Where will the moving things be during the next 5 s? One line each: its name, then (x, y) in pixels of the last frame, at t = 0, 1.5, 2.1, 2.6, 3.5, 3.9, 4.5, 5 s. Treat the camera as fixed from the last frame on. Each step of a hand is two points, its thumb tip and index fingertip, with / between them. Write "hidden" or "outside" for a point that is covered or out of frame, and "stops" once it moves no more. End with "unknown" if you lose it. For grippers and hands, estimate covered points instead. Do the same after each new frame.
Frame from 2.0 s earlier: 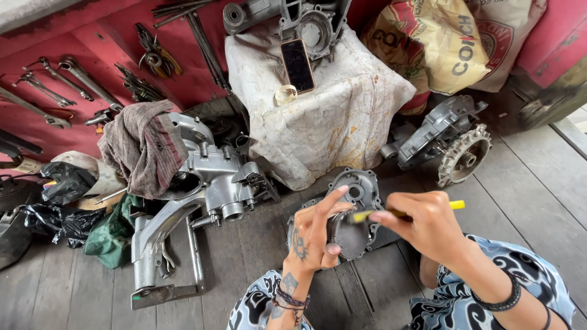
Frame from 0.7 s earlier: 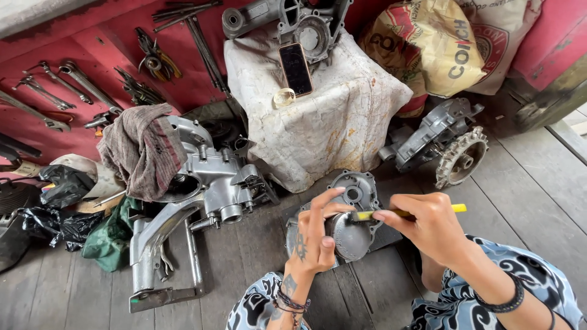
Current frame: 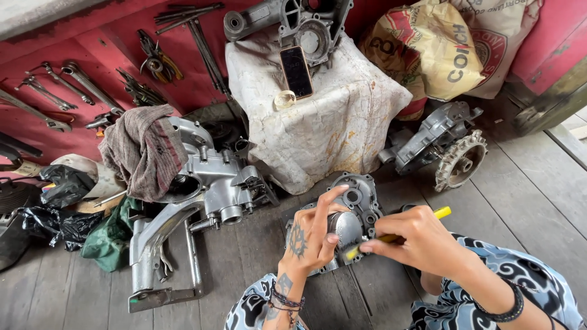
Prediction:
silver metal piston: (344, 230) (353, 236) (351, 240) (352, 237) (335, 231) (333, 228) (346, 237) (336, 232)
yellow-handled wire brush: (396, 235) (403, 224) (401, 212) (401, 210) (394, 217) (395, 222) (400, 208) (406, 206)
left hand: (337, 231)/(343, 186) (344, 228)/(360, 190) (330, 232)/(342, 183) (334, 230)/(338, 182) (310, 226)/(315, 174) (305, 224)/(308, 170) (329, 240)/(339, 193) (311, 236)/(310, 178)
right hand: (366, 248)/(388, 246) (371, 236)/(396, 237) (374, 217)/(401, 221) (372, 212)/(394, 217) (364, 224)/(388, 228) (366, 231)/(392, 233) (373, 209)/(398, 214) (375, 205)/(401, 214)

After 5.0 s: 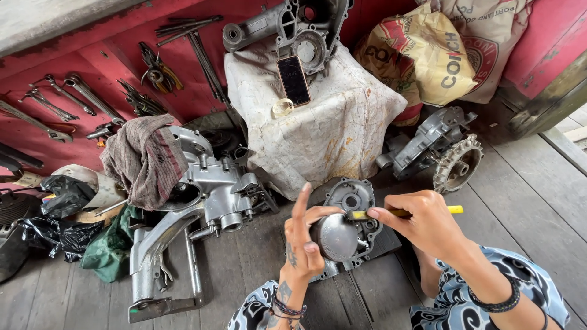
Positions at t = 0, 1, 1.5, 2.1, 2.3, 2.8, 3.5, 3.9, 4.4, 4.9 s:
silver metal piston: (335, 237) (327, 227) (331, 221) (356, 218) (345, 227) (346, 228) (353, 266) (364, 245) (338, 220) (338, 225)
yellow-handled wire brush: (404, 213) (423, 207) (382, 222) (403, 215) (383, 225) (383, 222) (376, 235) (382, 213) (409, 223) (398, 214)
left hand: (310, 242)/(309, 185) (299, 214)/(309, 173) (302, 204)/(321, 193) (288, 204)/(306, 167) (284, 211)/(305, 169) (284, 216)/(315, 169) (320, 200)/(349, 192) (347, 211)/(369, 205) (307, 198)/(336, 179) (320, 206)/(347, 195)
right hand: (373, 212)/(399, 221) (397, 205)/(406, 212) (343, 254)/(366, 210) (371, 222)/(368, 192) (352, 240)/(351, 203) (356, 233)/(355, 217) (369, 253)/(342, 231) (371, 224)/(359, 211) (403, 217)/(377, 200) (371, 220)/(388, 210)

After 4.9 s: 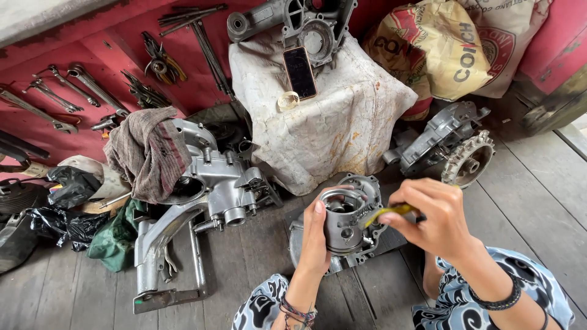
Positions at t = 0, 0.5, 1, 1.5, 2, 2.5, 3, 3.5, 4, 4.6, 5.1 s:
silver metal piston: (342, 220) (344, 215) (347, 208) (347, 208) (350, 211) (347, 211) (343, 212) (334, 208) (333, 209) (335, 213) (330, 215)
yellow-handled wire brush: (404, 211) (413, 195) (412, 194) (417, 190) (416, 197) (409, 203) (413, 197) (397, 211) (394, 213) (399, 206) (390, 217)
left hand: (324, 201)/(351, 190) (341, 213)/(347, 183) (344, 211)/(345, 178) (347, 211)/(345, 177) (350, 218)/(349, 182) (348, 217)/(346, 180) (339, 217)/(343, 181) (328, 212)/(333, 177) (319, 201)/(334, 178) (306, 200)/(343, 183) (339, 215)/(329, 176)
right hand: (376, 216)/(393, 206) (388, 213)/(405, 203) (381, 217)/(399, 204) (388, 211)/(406, 200) (388, 219)/(407, 209) (380, 228)/(399, 215) (384, 218)/(403, 208) (365, 235)/(390, 225) (366, 237)/(389, 225) (373, 219)/(395, 217) (359, 241)/(382, 226)

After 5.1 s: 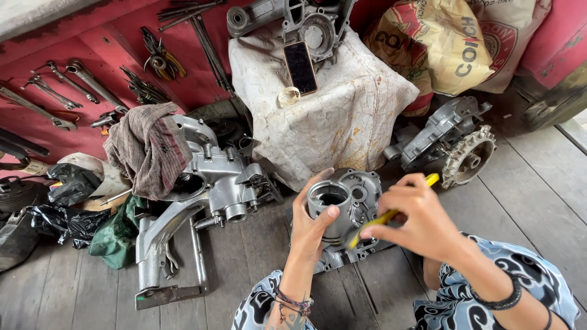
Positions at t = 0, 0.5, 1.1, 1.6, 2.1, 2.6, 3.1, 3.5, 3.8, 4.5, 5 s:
silver metal piston: (331, 210) (333, 201) (337, 209) (332, 205) (330, 204) (335, 204) (338, 197) (326, 199) stops
yellow-handled wire brush: (392, 212) (390, 205) (387, 216) (404, 198) (401, 199) (390, 209) (398, 200) (403, 193) (391, 203) (388, 206) (403, 192)
left hand: (340, 211)/(330, 171) (332, 195)/(331, 172) (324, 197)/(338, 179) (340, 209)/(330, 173) (343, 205)/(328, 177) (334, 196)/(334, 172) (341, 193)/(336, 172) (348, 196)/(324, 177) (346, 195)/(326, 177) stops
right hand: (360, 236)/(383, 221) (358, 228)/(381, 213) (356, 241)/(380, 228) (374, 219)/(395, 206) (364, 219)/(389, 206) (354, 230)/(379, 216) (358, 218)/(386, 206) (363, 209)/(389, 201) (354, 219)/(379, 208) (350, 222)/(376, 212) (363, 208)/(391, 198)

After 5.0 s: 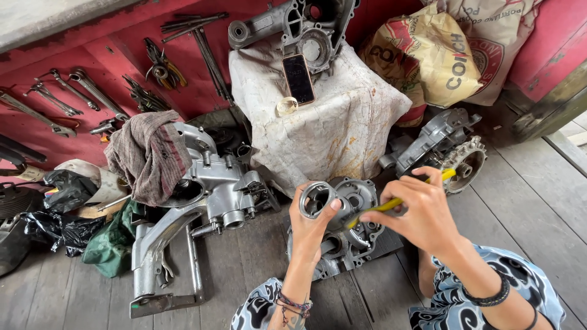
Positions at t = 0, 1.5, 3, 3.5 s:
silver metal piston: (322, 207) (323, 214) (327, 210) (339, 217)
yellow-handled wire brush: (397, 201) (401, 200) (388, 211) (399, 207)
left hand: (341, 200)/(325, 187) (331, 200)/(330, 198) (343, 203)/(323, 193) (358, 215)/(335, 197)
right hand: (360, 216)/(386, 207) (364, 218)/(390, 208) (352, 232)/(378, 219) (368, 233)/(393, 215)

